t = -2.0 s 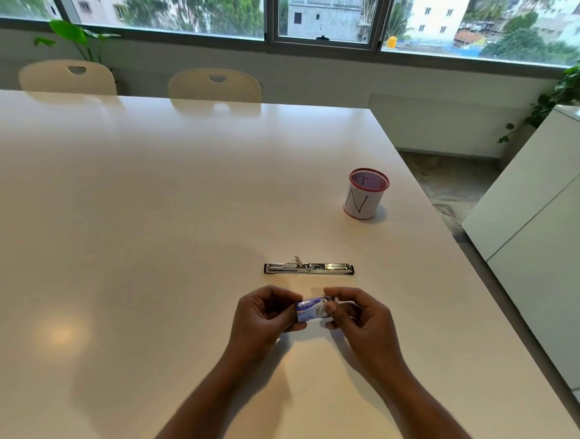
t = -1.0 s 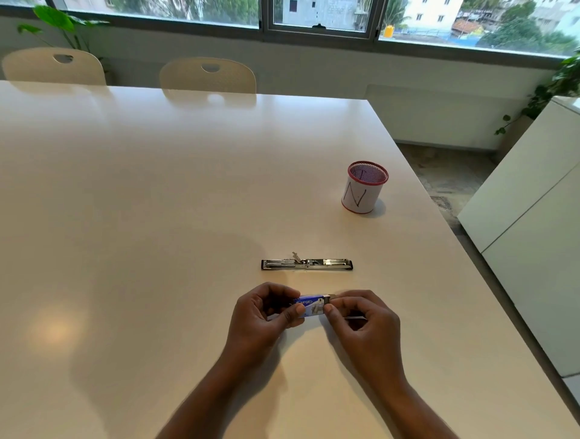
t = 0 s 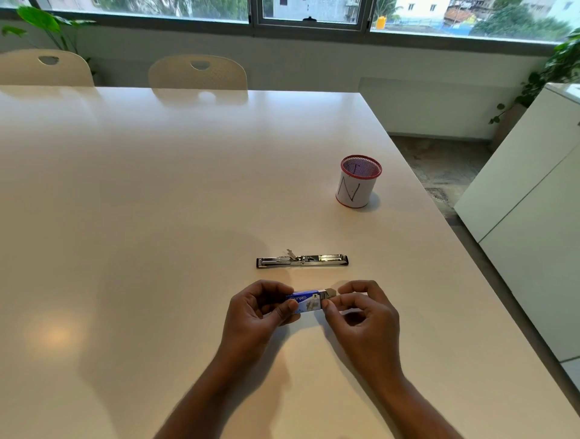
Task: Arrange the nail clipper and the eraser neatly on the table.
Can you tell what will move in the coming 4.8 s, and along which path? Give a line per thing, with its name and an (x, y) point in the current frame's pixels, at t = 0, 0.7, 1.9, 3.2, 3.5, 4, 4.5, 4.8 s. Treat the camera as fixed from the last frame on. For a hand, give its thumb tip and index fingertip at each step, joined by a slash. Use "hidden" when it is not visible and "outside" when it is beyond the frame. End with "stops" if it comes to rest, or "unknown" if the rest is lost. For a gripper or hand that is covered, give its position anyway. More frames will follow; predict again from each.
right hand: (326, 304)/(331, 305) (336, 301)/(330, 300) (332, 295)/(328, 282) (328, 307)/(318, 292) (327, 303)/(315, 293) (327, 289)/(320, 287) (327, 293)/(320, 291) (320, 297)/(320, 299)

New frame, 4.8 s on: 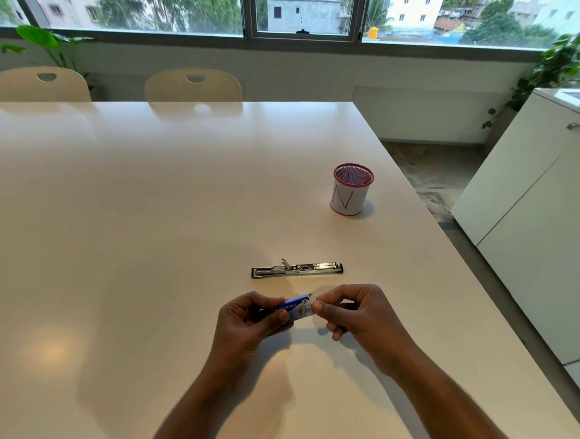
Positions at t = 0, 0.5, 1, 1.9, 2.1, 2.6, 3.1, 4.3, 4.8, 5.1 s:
small blue and white staple box: (297, 308) (295, 302) (294, 300) (292, 298) (293, 296) (293, 297) (296, 304) stops
left hand: (288, 316)/(284, 305) (284, 307)/(279, 295) (286, 303)/(278, 297) (285, 300)/(278, 297) (287, 302)/(278, 296) (283, 304)/(279, 298) (284, 308)/(282, 299) (288, 309)/(281, 302) (289, 310)/(281, 303) (294, 311)/(282, 304)
right hand: (314, 306)/(314, 308) (330, 290)/(326, 280) (320, 308)/(317, 302) (310, 301)/(309, 297) (323, 291)/(325, 285) (315, 294)/(310, 284) (325, 299)/(314, 287) (320, 305)/(313, 298) (316, 299)/(313, 297) (316, 310)/(312, 297)

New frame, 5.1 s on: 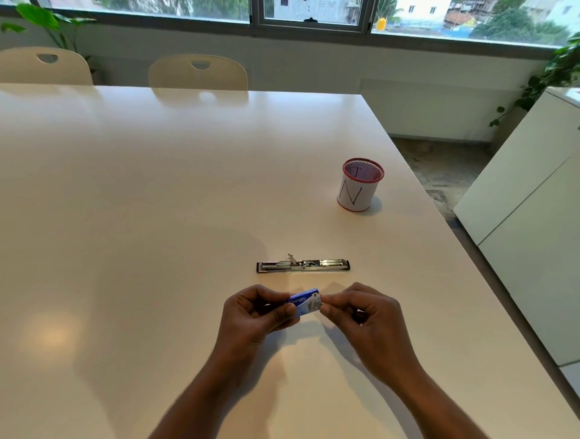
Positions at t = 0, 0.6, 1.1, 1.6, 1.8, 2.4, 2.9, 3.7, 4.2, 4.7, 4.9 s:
small blue and white staple box: (305, 302) (305, 298) (344, 227) (312, 203) stops
silver and black metal stapler: (303, 265) (303, 265) (303, 265) (304, 264) (303, 263) (303, 268) (291, 297) (297, 300) (290, 299) stops
left hand: (301, 309)/(289, 301) (288, 301)/(288, 291) (269, 262)/(273, 256) (283, 272)/(278, 257) (281, 270)/(279, 260) (281, 275)/(281, 264) (285, 307)/(281, 289) (282, 310)/(274, 297) stops
right hand: (324, 308)/(321, 295) (321, 294)/(315, 296) (357, 227)/(352, 232) (321, 199)/(322, 206) (324, 195)/(324, 202) (330, 230)/(330, 225) (279, 280)/(274, 268) (301, 297)/(297, 284) (293, 298)/(286, 292) (292, 301)/(284, 296) (295, 304)/(288, 296)

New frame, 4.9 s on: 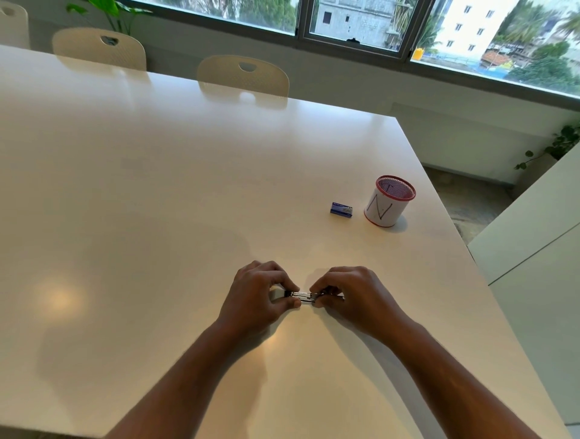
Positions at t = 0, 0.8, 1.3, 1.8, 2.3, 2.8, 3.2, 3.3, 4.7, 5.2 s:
silver and black metal stapler: (315, 297) (321, 300) (318, 300) (317, 299) (318, 300) (318, 302) (311, 300) (313, 300) (328, 302) (334, 296)
right hand: (316, 301)/(311, 293) (316, 314)/(316, 296) (295, 313)/(297, 292) (306, 309)/(313, 298) (297, 315)/(303, 297) (298, 314)/(308, 299) (291, 307)/(302, 295) (292, 307)/(303, 297) (339, 310)/(340, 296) (349, 307)/(360, 282)

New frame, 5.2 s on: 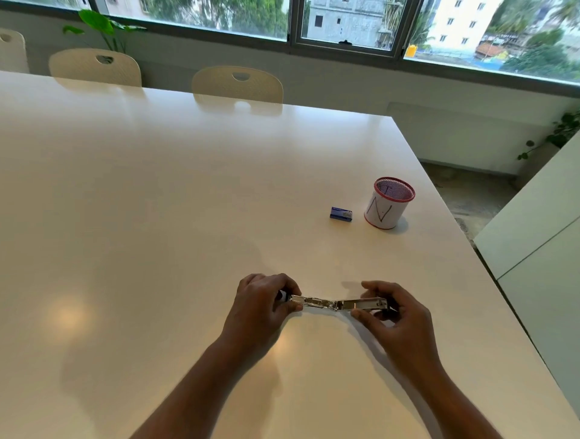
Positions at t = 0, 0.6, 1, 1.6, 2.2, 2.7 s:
silver and black metal stapler: (337, 305) (314, 302) (315, 302) (333, 285) (335, 278) (334, 277)
left hand: (303, 305)/(297, 296) (302, 306)/(295, 298) (303, 319)/(303, 275) (329, 293)/(323, 274) (322, 290)/(318, 255) (320, 286)/(316, 257)
right hand: (354, 315)/(363, 289) (312, 307)/(314, 287) (310, 309)/(310, 290) (333, 289)/(336, 276) (340, 284)/(343, 259) (341, 284)/(341, 268)

